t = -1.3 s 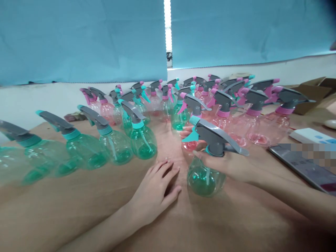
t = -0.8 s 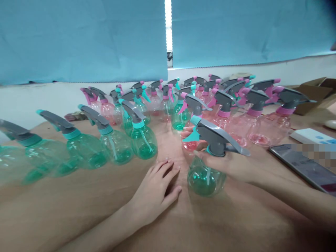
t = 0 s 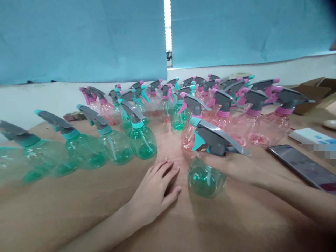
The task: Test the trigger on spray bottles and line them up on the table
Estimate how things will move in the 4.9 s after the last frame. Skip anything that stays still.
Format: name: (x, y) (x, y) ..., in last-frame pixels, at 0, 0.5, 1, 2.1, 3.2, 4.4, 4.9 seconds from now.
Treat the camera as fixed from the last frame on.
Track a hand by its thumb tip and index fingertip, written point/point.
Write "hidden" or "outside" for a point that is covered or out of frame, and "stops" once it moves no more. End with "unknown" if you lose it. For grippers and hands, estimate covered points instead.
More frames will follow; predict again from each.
green spray bottle: (209, 164) (208, 163) (209, 162) (208, 166) (165, 132) (168, 130) (168, 130)
pink spray bottle: (192, 125) (192, 125) (192, 125) (192, 125) (192, 125) (206, 139) (227, 194)
left hand: (179, 187)/(180, 168) (179, 188)/(179, 169) (178, 186)/(180, 168) (178, 186)/(179, 169) (156, 195)/(161, 178) (181, 183)/(183, 165) (220, 222)/(201, 163)
right hand: (197, 152)/(195, 150) (198, 154)/(193, 151) (195, 151)/(197, 152) (212, 179)/(210, 146) (163, 140)/(170, 120) (196, 141)/(202, 136) (210, 207)/(200, 173)

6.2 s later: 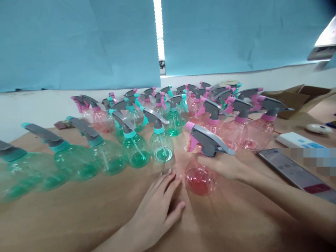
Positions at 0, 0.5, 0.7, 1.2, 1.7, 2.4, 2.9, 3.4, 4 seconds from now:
right hand: (198, 155)/(202, 155) (198, 157)/(185, 147) (195, 158)/(187, 151) (195, 157)/(194, 151) (197, 156)/(194, 152) (197, 156)/(193, 153) (197, 157)/(194, 154) (202, 159)/(200, 157) (199, 160)/(187, 151)

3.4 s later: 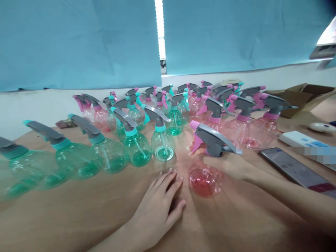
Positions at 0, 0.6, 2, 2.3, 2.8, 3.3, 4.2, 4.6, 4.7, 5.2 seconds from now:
right hand: (204, 156)/(202, 154) (201, 158)/(189, 148) (189, 156)/(186, 153) (191, 157)/(190, 153) (192, 157)/(194, 155) (197, 158)/(198, 158) (198, 157)/(186, 148) (193, 158)/(184, 152) (192, 157)/(189, 158) (193, 155)/(192, 154)

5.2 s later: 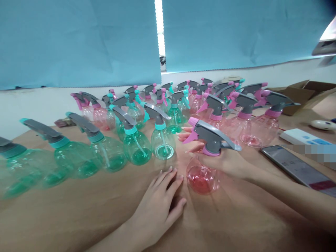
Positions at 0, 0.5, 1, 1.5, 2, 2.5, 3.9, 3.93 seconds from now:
right hand: (194, 153)/(192, 152) (196, 153)/(193, 149) (194, 152)/(193, 150) (195, 154)/(193, 150) (195, 154)/(193, 150) (197, 155)/(205, 158) (194, 150)/(197, 152) (194, 150)/(197, 152)

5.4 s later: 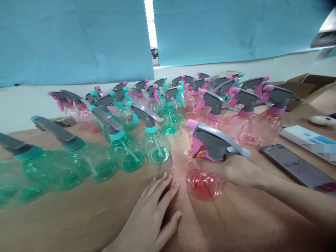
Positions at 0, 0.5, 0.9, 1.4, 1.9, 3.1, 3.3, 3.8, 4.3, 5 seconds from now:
pink spray bottle: (208, 167) (207, 166) (208, 170) (207, 177) (189, 152) (183, 121) stops
pink spray bottle: (213, 120) (213, 120) (213, 120) (213, 120) (213, 120) (213, 120) (213, 127) (220, 134) (216, 204) (179, 214)
left hand: (175, 211)/(180, 186) (176, 211)/(180, 186) (177, 211)/(179, 186) (179, 210)/(179, 186) (178, 209)/(179, 186) (194, 196)/(197, 176) (199, 190)/(201, 171) (199, 186)/(199, 167) (218, 221)/(194, 165) (190, 234)/(175, 182)
right hand: (203, 158)/(217, 162) (197, 157)/(198, 157) (192, 155)/(187, 151) (195, 177)/(194, 140) (186, 160)/(194, 138) (218, 127)/(221, 114) (209, 127)/(215, 113) (212, 137)/(216, 123) (215, 221)/(234, 205) (165, 197)/(149, 174)

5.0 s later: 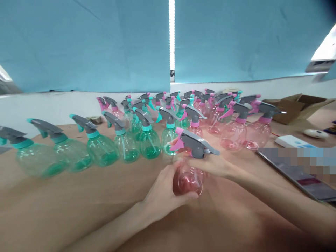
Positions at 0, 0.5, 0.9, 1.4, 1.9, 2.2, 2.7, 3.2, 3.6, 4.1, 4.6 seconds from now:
pink spray bottle: (191, 167) (195, 152) stops
left hand: (196, 195)/(186, 162) (184, 186)/(182, 164) (182, 187)/(182, 165) (180, 185)/(180, 167) stops
right hand: (183, 159)/(174, 144) (193, 149)/(182, 139) (193, 149)/(201, 148) (196, 149)/(191, 144) (193, 149)/(192, 146) (192, 150)/(190, 145) (190, 148)/(188, 145) (188, 150)/(189, 148) (188, 151)/(188, 149) (191, 149)/(192, 146) (194, 150)/(196, 150)

